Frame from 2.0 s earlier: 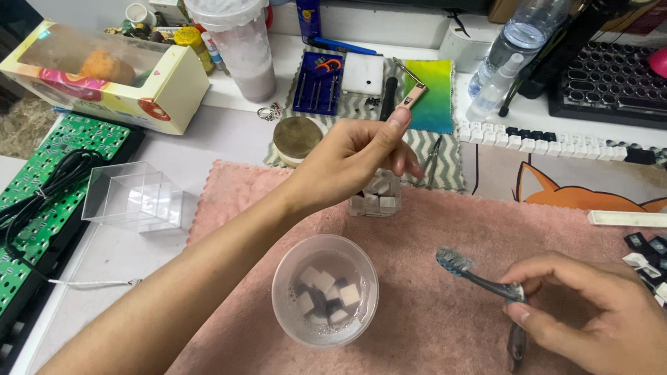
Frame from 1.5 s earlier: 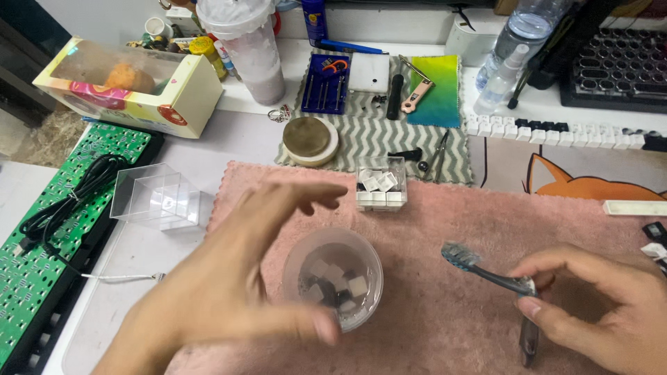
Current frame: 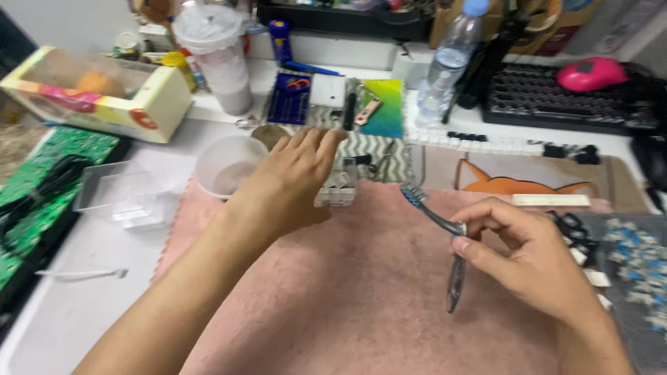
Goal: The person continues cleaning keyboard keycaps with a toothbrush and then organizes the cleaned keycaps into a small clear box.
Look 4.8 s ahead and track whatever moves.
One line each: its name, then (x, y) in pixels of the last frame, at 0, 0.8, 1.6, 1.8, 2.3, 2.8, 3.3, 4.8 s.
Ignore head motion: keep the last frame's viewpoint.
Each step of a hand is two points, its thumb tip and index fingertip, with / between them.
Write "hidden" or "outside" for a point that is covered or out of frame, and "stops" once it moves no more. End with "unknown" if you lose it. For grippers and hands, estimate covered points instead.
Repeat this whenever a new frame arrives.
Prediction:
grey and blue toothbrush: (457, 230) (480, 219) (501, 247) (519, 240) (475, 256) (465, 277) (438, 268) (416, 268)
small clear square box: (339, 184) (373, 247) (371, 236) (370, 235) (365, 242) stops
left hand: (321, 212)/(339, 137) (369, 282)/(372, 194) (366, 267)/(368, 219) (367, 269)/(368, 221) (363, 276)/(361, 219) (358, 279)/(361, 214) stops
right hand: (456, 244)/(454, 228) (484, 220)/(482, 205) (508, 251)/(500, 230) (530, 248)/(518, 227) (449, 277)/(452, 247) (438, 304)/(427, 279) (417, 296)/(412, 269) (391, 283)/(384, 265)

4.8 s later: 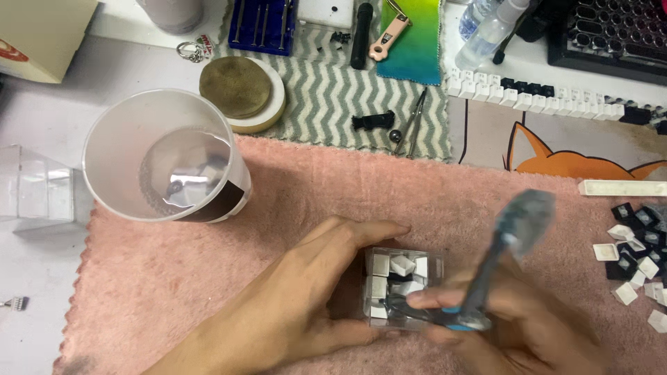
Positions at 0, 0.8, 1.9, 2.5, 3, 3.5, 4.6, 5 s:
grey and blue toothbrush: (471, 310) (523, 307) (515, 330) (610, 293) (644, 270) (649, 275) (652, 270) (635, 262)
small clear square box: (403, 289) (408, 292) (408, 290) (440, 293) stops
left hand: (385, 336)/(398, 234) (396, 340)/(399, 236) (389, 336)/(400, 236) (416, 328)/(432, 286) (413, 308)/(416, 300) (393, 298)/(408, 288) (408, 298)/(405, 288) (404, 297)/(408, 286)
right hand: (430, 324)/(422, 299) (471, 299)/(480, 292) (472, 353)/(442, 307) (553, 302)/(568, 278) (583, 283)/(612, 260) (585, 284)/(617, 261) (590, 282)/(625, 258) (577, 271)/(606, 256)

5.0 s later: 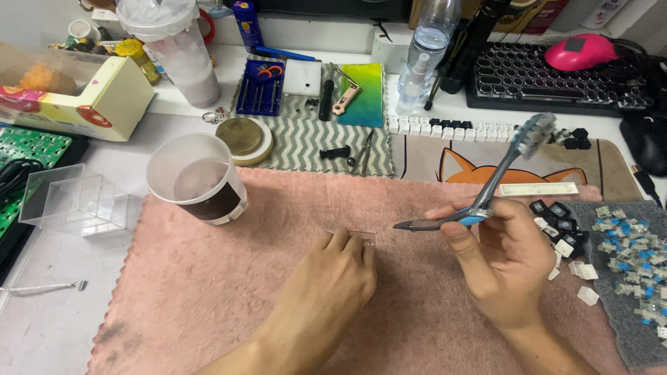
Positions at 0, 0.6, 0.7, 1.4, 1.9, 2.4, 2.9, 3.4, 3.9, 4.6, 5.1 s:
grey and blue toothbrush: (477, 211) (472, 212) (473, 211) (469, 210) (467, 210) (461, 211) (455, 211) stops
handful of mostly white keycaps: hidden hidden hidden hidden hidden hidden hidden hidden hidden (361, 273) (349, 258)
left hand: (356, 274)/(361, 267) (356, 265)/(359, 272) (351, 266)/(357, 271) (383, 293)/(356, 266) (394, 281)/(360, 266) (386, 271)/(359, 267) (398, 275)/(359, 269) (398, 281)/(355, 273) (387, 274)/(355, 279) (382, 258)/(354, 273) (371, 235)/(348, 259)
right hand: (447, 223)/(462, 211) (444, 224)/(456, 212) (443, 223)/(455, 211) (442, 220)/(455, 210) (440, 221)/(453, 209) (436, 221)/(448, 210) (431, 222)/(442, 209) stops

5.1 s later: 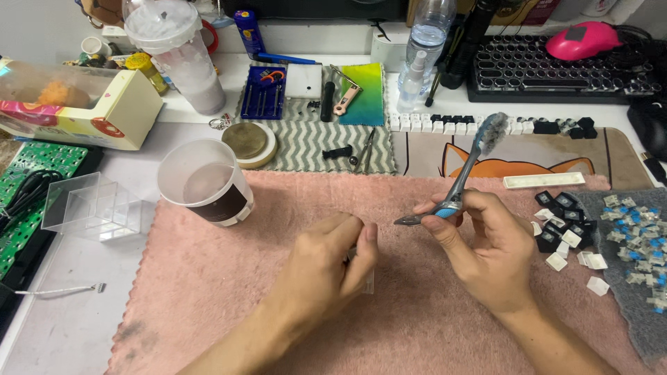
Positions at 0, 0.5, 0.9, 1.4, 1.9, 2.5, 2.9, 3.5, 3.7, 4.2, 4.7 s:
grey and blue toothbrush: (451, 204) (451, 207) (454, 204) (455, 202) (455, 202) (603, 201) outside outside outside (629, 278) (565, 257)
handful of mostly white keycaps: (350, 253) (374, 251) hidden hidden hidden hidden hidden (575, 274) (575, 274) (575, 274) hidden
left hand: (372, 231)/(351, 255) (365, 213)/(376, 257) (387, 228)/(380, 267) (398, 257)/(364, 267) (395, 258)/(361, 271) (435, 253)/(395, 265) (617, 309)/(594, 282) (592, 327)/(612, 284) (524, 282)/(532, 250) (342, 307)/(362, 255) (360, 285)/(360, 282)
right hand: (428, 218)/(440, 207) (428, 219)/(443, 209) (428, 217)/(441, 206) (431, 214)/(442, 201) (432, 214)/(443, 201) (564, 216)/(573, 196) outside outside outside (597, 277)/(603, 258) (532, 262)/(538, 250)

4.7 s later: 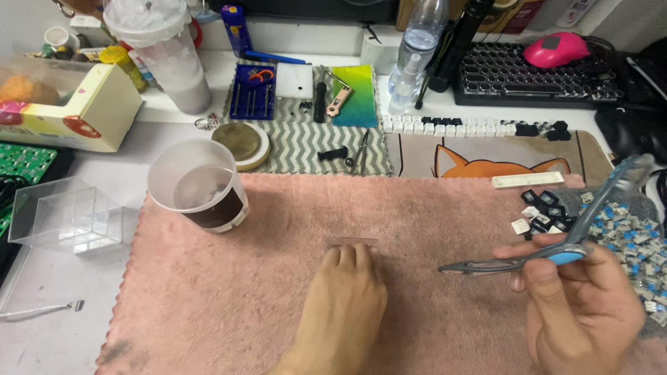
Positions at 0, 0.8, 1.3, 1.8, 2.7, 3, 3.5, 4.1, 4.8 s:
grey and blue toothbrush: (569, 250) (572, 253) (591, 257) (581, 258) (568, 249) (566, 246) (567, 245) (556, 243) (557, 242)
left hand: (364, 285)/(363, 282) (360, 276)/(359, 268) (351, 270)/(355, 270) (357, 277)/(366, 275) (336, 273)/(351, 274) (353, 274)/(358, 274) (356, 281)/(359, 286) (400, 315)/(361, 284) (389, 284)/(364, 288)
right hand: (539, 256)/(542, 244) (538, 258)/(546, 246) (553, 260)/(565, 248) (543, 263)/(553, 249) (529, 257)/(543, 244) (530, 252)/(546, 241) (531, 252)/(547, 242) (523, 253)/(540, 245) (522, 252)/(535, 240)

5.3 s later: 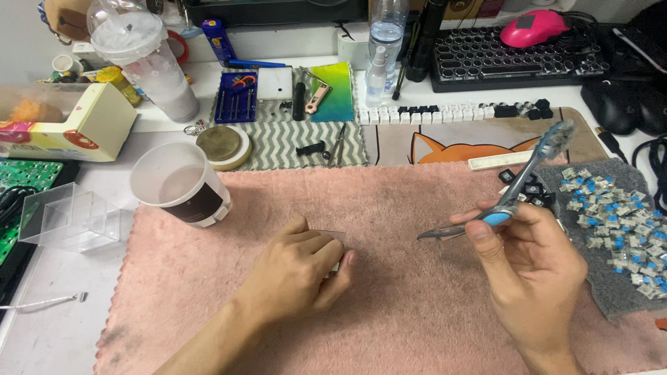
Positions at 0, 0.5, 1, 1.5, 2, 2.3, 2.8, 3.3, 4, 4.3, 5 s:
grey and blue toothbrush: (502, 211) (499, 212) (501, 212) (502, 213) (508, 213) (527, 212) (654, 191) outside (518, 211) (436, 228) (442, 152)
small clear square box: (331, 240) (331, 240) (331, 240) (331, 240) (331, 240) (331, 240) (331, 240) (331, 240) (320, 257) (307, 228) (303, 201)
handful of black and white keycaps: (335, 267) (330, 258) (335, 227) (315, 213) (337, 237) (340, 239) hidden hidden hidden (522, 208) (522, 208)
left hand: (353, 255)/(329, 268) (351, 246)/(324, 263) (364, 221)/(331, 239) (343, 197)/(331, 235) (350, 227)/(322, 246) (357, 224)/(330, 244) (476, 235)/(497, 243) (577, 239)/(548, 213) (318, 295)/(322, 200) (291, 250)/(302, 175) (345, 154)/(337, 129)
right hand: (471, 226)/(486, 214) (469, 227)/(483, 212) (470, 225)/(485, 213) (472, 224)/(490, 214) (479, 223)/(496, 214) (499, 219)/(518, 207) (620, 214)/(643, 197) outside (507, 232)/(512, 212) (428, 248)/(429, 233) (443, 161)/(425, 156)

